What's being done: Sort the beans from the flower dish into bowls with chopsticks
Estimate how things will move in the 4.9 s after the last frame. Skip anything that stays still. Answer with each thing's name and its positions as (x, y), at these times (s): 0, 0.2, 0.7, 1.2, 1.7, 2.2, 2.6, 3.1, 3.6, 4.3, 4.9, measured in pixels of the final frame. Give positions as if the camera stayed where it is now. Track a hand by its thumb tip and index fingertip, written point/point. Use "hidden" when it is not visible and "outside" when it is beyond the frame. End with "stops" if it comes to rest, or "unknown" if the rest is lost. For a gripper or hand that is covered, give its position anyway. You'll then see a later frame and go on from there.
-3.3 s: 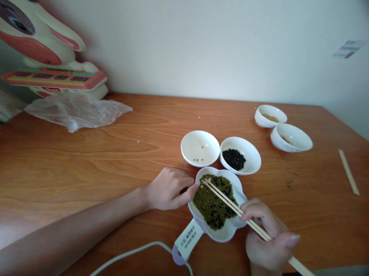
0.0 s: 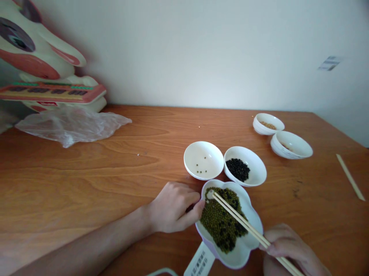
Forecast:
pair of wooden chopsticks: (257, 235) (262, 232) (261, 227) (264, 241) (265, 240) (268, 243) (271, 245) (279, 251) (284, 252) (281, 247) (280, 243)
left hand: (204, 205)/(191, 213) (203, 205)/(191, 213) (203, 205)/(191, 212) (203, 203)/(191, 212) (203, 202)/(191, 213) (203, 203)/(190, 213) (202, 209)/(190, 214) (201, 200)/(189, 209) (200, 204)/(189, 212) (199, 202)/(182, 216) (200, 202)/(183, 215)
right hand: outside/(271, 255) outside/(279, 257) outside/(261, 235) outside/(258, 245) (327, 273)/(254, 241) (330, 274)/(256, 242) outside/(260, 244) (333, 271)/(260, 243) (340, 265)/(261, 240) (319, 245)/(255, 235) (323, 237)/(260, 233)

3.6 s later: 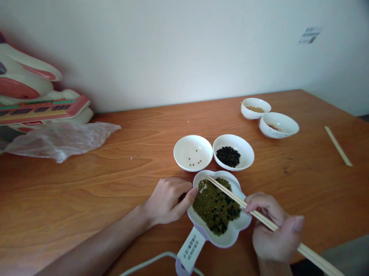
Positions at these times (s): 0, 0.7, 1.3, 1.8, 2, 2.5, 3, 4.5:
pair of wooden chopsticks: (267, 222) (265, 219) (264, 215) (260, 220) (257, 220) (256, 218) (258, 223) (269, 215)
purple and white flower-shaped dish with handle: (219, 209) (216, 202) stops
left hand: (193, 194)/(184, 202) (192, 192)/(178, 208) stops
right hand: (310, 224)/(249, 216) (295, 211)/(244, 213) (299, 203)/(249, 210) (310, 233)/(251, 217) (308, 235)/(249, 217) (300, 229)/(247, 216) (310, 239)/(246, 219) (363, 271)/(274, 224)

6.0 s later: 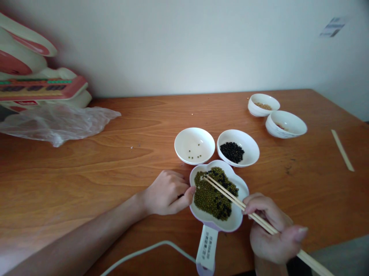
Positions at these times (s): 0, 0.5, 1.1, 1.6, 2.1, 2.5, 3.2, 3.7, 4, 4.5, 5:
pair of wooden chopsticks: (261, 222) (259, 219) (281, 211) (285, 211) (268, 219) (263, 220) (264, 220) (277, 210) (282, 209) (254, 217) (252, 215)
right hand: (313, 238)/(247, 216) (315, 238)/(249, 219) outside/(288, 224) outside/(285, 211) (340, 250)/(261, 216) (321, 241)/(248, 214) (321, 242)/(250, 216) outside/(279, 220) outside/(286, 212) (343, 271)/(253, 223) (327, 254)/(251, 219)

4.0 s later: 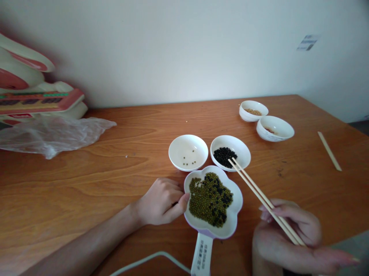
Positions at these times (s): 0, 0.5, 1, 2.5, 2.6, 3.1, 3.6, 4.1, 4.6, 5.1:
pair of wooden chopsticks: (272, 212) (245, 222) (244, 219) (254, 224) (254, 224) (256, 225) (259, 219) (271, 214) (254, 225) (251, 225)
right hand: outside/(276, 215) (325, 269)/(246, 228) (312, 254)/(245, 224) (302, 237)/(243, 222) (303, 239)/(242, 221) (292, 229)/(241, 220) outside/(263, 228) (352, 259)/(271, 217) (322, 256)/(249, 226) (325, 265)/(249, 230)

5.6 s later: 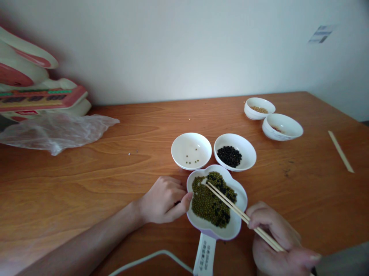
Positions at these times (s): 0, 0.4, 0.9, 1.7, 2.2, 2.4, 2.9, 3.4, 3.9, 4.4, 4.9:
pair of wooden chopsticks: (254, 227) (259, 227) (281, 222) (269, 221) (264, 227) (267, 226) (268, 227) (269, 231) (267, 228) (272, 233) (271, 231)
right hand: (332, 274)/(252, 233) (328, 260)/(251, 229) outside/(289, 236) outside/(273, 228) (330, 251)/(253, 223) (316, 237)/(251, 219) (305, 228)/(249, 218) (318, 242)/(250, 221) (303, 229)/(248, 218) (321, 245)/(253, 225) (310, 234)/(250, 221)

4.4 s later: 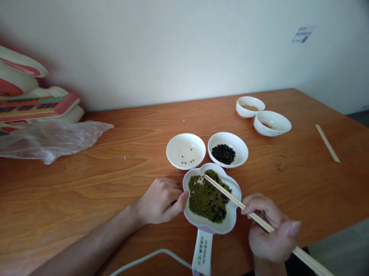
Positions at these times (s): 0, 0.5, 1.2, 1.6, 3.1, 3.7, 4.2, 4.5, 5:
pair of wooden chopsticks: (262, 222) (262, 221) (274, 215) (276, 215) (265, 221) (269, 212) (272, 217) (266, 220) (267, 221)
right hand: (303, 228)/(246, 217) (295, 219)/(244, 214) outside/(270, 217) (366, 261)/(271, 212) (300, 219)/(246, 215) outside/(273, 222) (361, 266)/(269, 217) (324, 239)/(253, 216) (309, 225)/(248, 211)

